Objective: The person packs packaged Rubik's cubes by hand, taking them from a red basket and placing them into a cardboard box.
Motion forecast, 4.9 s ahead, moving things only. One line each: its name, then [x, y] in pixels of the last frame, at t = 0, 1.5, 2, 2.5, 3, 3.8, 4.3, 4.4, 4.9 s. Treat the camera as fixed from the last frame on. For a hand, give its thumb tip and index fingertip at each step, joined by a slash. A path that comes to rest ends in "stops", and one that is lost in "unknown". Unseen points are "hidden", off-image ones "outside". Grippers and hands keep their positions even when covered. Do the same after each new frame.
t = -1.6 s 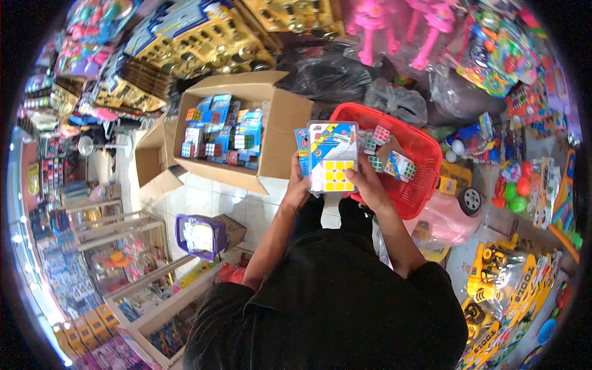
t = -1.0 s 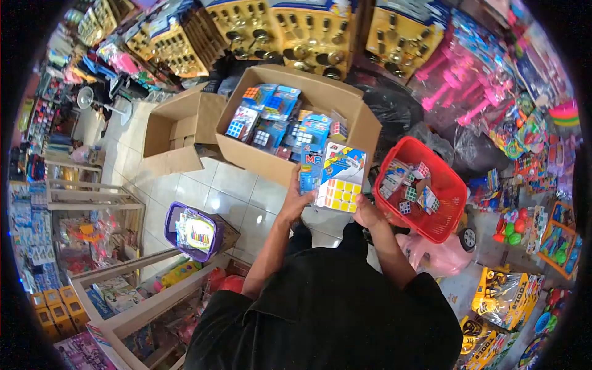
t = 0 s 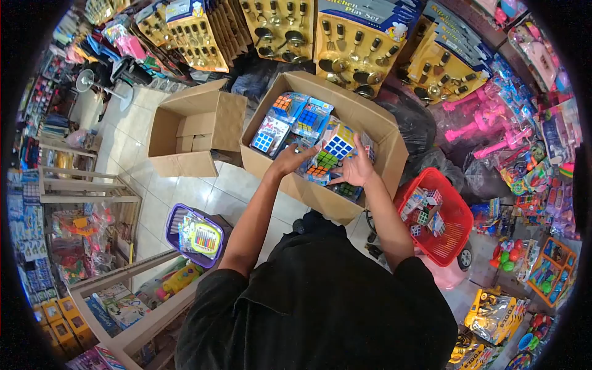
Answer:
white blister-packed cube with yellow face: [339, 145] [318, 143] [335, 146] [350, 138] [385, 139] [380, 138] [386, 143] [384, 144] [351, 161]
blue carded cube with green face: [318, 165] [299, 155] [296, 154] stops
black cube with red and green faces: hidden hidden hidden [331, 152] [342, 134] [340, 121] stops
left hand: [316, 150]/[293, 147] [282, 151]/[287, 140] [280, 159]/[290, 139] [326, 156]/[332, 135] [336, 140]/[340, 119] [337, 120]/[338, 111] [331, 172]/[344, 155] [330, 172]/[344, 156] [313, 173]/[326, 161]
right hand: [358, 134]/[329, 146] [329, 143]/[319, 141] [335, 149]/[330, 148] [357, 143]/[347, 139] [379, 146]/[382, 138] [379, 148]/[383, 145] [385, 153]/[388, 151] [383, 154]/[385, 151] [352, 168]/[359, 151]

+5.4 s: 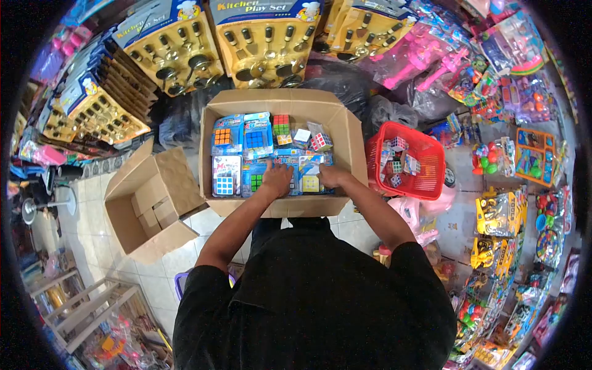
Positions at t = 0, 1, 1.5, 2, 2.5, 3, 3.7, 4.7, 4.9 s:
white blister-packed cube with white face: hidden [375, 156] [375, 156] [375, 156] [378, 154] [390, 158] [378, 150] [400, 134] [408, 131]
clear blister-packed cube with orange face: hidden hidden hidden hidden hidden hidden [389, 152] [440, 146] [436, 146]
left hand: [287, 187]/[290, 170] [343, 241]/[335, 236] [383, 227]/[377, 224] [399, 154]/[393, 148] [388, 156]/[387, 153] [409, 147]/[407, 138] [401, 156]/[390, 149] [419, 145]/[411, 135] [427, 150]/[421, 139]
right hand: [317, 175]/[321, 170] [347, 253]/[344, 252] [382, 246]/[376, 246] [425, 180]/[418, 178] [394, 169]/[393, 166] [403, 159]/[401, 158] [390, 153]/[394, 148] [440, 159]/[445, 148] [440, 159]/[446, 149]

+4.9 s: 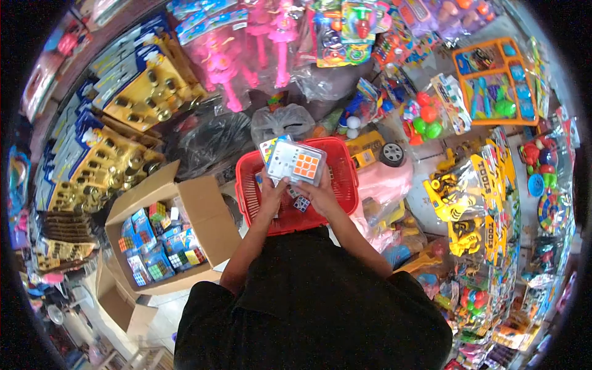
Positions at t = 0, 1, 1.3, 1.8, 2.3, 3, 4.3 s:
white blister-packed cube with white face: [272, 152] hidden hidden hidden [265, 194] [227, 253] hidden
clear blister-packed cube with orange face: [296, 163] [271, 172] [256, 183] [258, 179] [283, 211] [234, 266] [156, 234]
white blister-packed cube with green face: hidden [316, 176] [314, 178] [314, 173] [313, 206] [261, 248] [176, 220]
left hand: [286, 176]/[275, 163] [261, 188]/[258, 173] [247, 201]/[243, 185] [251, 198]/[246, 180] [290, 230]/[278, 206] [240, 285]/[224, 261] [152, 249]/[156, 251]
right hand: [301, 182]/[316, 158] [315, 170]/[317, 162] [322, 179]/[319, 165] [314, 186]/[318, 172] [319, 229]/[331, 201] [271, 292]/[263, 254] [157, 235]/[160, 234]

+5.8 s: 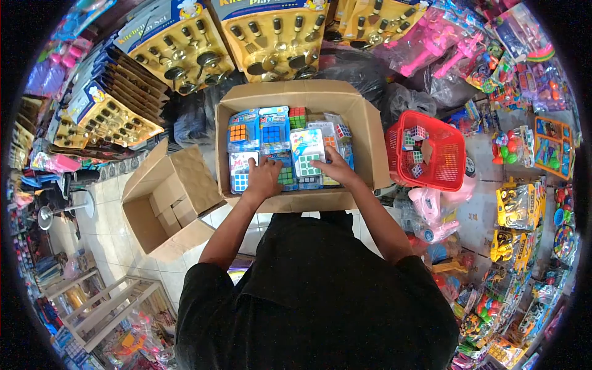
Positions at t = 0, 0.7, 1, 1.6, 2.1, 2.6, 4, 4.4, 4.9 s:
white blister-packed cube with green face: [308, 153] [307, 166] [306, 167] stops
left hand: [280, 187]/[278, 168] [270, 191]/[266, 164] [268, 190]/[263, 162] [268, 191]/[265, 166] [281, 188]/[278, 165] [362, 223]/[361, 211] [408, 205]/[403, 204] [432, 177]/[428, 182] [424, 153]/[419, 150]
right hand: [312, 162]/[317, 148] [307, 179]/[316, 164] [306, 179]/[314, 167] [304, 178]/[312, 166] [317, 173]/[322, 161] [372, 210]/[371, 208] [407, 220]/[404, 218] [431, 192]/[425, 192] [428, 152]/[425, 151]

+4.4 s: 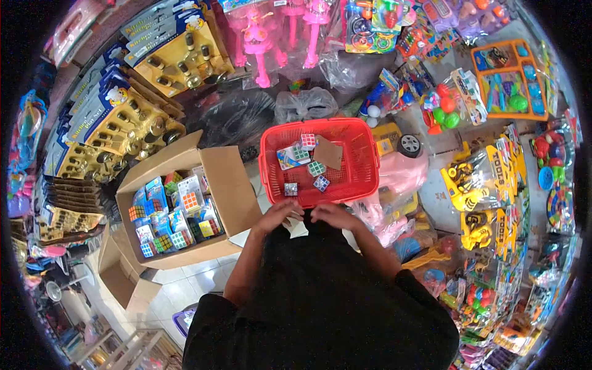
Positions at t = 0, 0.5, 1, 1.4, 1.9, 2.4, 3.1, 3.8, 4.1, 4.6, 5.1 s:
blue Magic cube pack with brown cardboard back: [327, 153] [327, 153] [329, 152] [341, 160] [305, 168] [270, 184] [272, 176] [284, 158] [287, 169] [286, 182] [258, 180]
white blister-packed cube with green face: [293, 156] [293, 156] [293, 156] [293, 156] [293, 156] [288, 157] [303, 151] [307, 159] [289, 173] [282, 186] [278, 185]
white cube in clear plastic wrap: [308, 142] [308, 142] [308, 142] [308, 142] [308, 142] [308, 142] [308, 142] [308, 142] [308, 142] [326, 146] [312, 165]
left hand: [295, 203]/[300, 208] [314, 165]/[311, 162] [321, 161]/[318, 160] [342, 170]/[340, 163] [311, 170]/[306, 169] [279, 187]/[266, 182] [278, 180]/[267, 175] [304, 174]/[289, 162] [284, 184]/[283, 173] [279, 198]/[277, 187] [276, 200]/[265, 185]
right hand: [314, 216]/[313, 215] [326, 159]/[326, 156] [328, 158]/[327, 160] [345, 157]/[347, 152] [325, 173]/[321, 166] [296, 162]/[291, 153] [313, 158]/[314, 141] [318, 171]/[325, 151] [325, 151]/[324, 144] [326, 152]/[329, 139] [316, 164]/[314, 153]

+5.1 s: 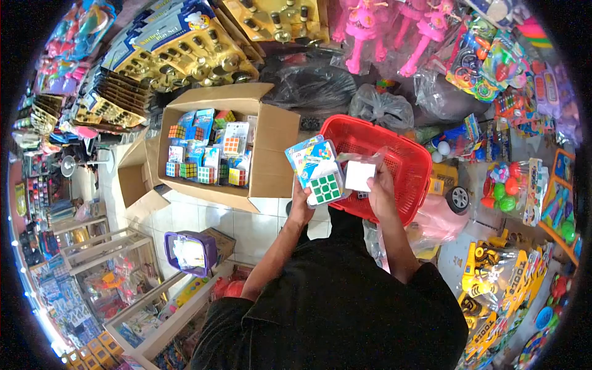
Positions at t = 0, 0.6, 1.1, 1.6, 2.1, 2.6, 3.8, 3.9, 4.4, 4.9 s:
blue Magic cube pack with brown cardboard back: [303, 159] [223, 193] [207, 193] [216, 157] [223, 152] hidden hidden hidden [240, 170] [240, 170]
white blister-packed cube with green face: [320, 173] [250, 195] [232, 192] [239, 150] [239, 158] [241, 152] [216, 126] stops
white cube in clear plastic wrap: [360, 176] [193, 262] [182, 248] [186, 180] [202, 164] [198, 160] [202, 160] [203, 167] [195, 167] [196, 177]
left hand: [309, 189]/[307, 168] [229, 223]/[222, 198] [207, 215]/[206, 200] [211, 165]/[212, 155] [214, 167]/[216, 161] [210, 163]/[217, 160] [198, 156]/[201, 138] [199, 163]/[205, 148] [200, 170]/[203, 157] [214, 212]/[221, 202]
right hand: [364, 177]/[367, 164] [240, 244]/[257, 211] [218, 230]/[230, 211] [212, 168]/[225, 163] [219, 167]/[234, 163] [214, 163]/[228, 156] [215, 162]/[228, 160] [213, 170]/[227, 167] [210, 173]/[221, 167] [249, 217]/[250, 217]

